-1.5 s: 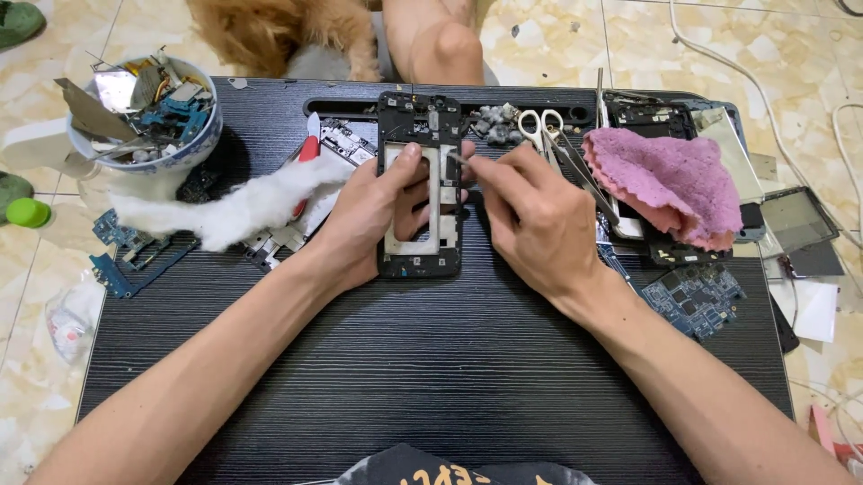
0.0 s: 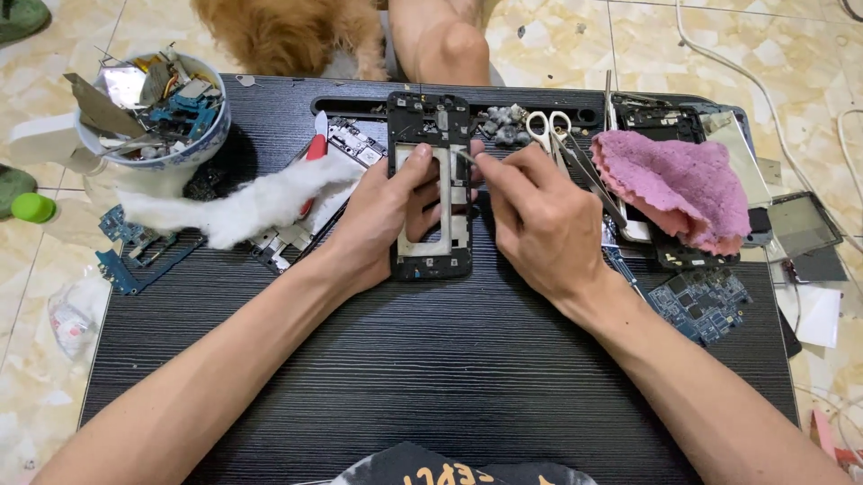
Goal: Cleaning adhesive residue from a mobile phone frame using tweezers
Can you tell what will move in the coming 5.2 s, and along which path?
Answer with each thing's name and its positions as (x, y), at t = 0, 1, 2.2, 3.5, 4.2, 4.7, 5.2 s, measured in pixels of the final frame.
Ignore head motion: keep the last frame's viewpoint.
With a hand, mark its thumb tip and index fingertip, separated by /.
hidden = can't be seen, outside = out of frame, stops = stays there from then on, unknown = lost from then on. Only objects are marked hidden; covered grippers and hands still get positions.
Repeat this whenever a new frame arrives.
left hand: (430, 148)/(472, 149) (437, 160)/(469, 144) (389, 130)/(465, 138) (403, 136)/(468, 136) (391, 132)/(454, 134) (390, 128)/(458, 140) (385, 120)/(459, 137)
right hand: (496, 180)/(479, 161) (503, 176)/(484, 151) (500, 178)/(484, 152) (498, 173)/(479, 142) (500, 175)/(477, 150) stops

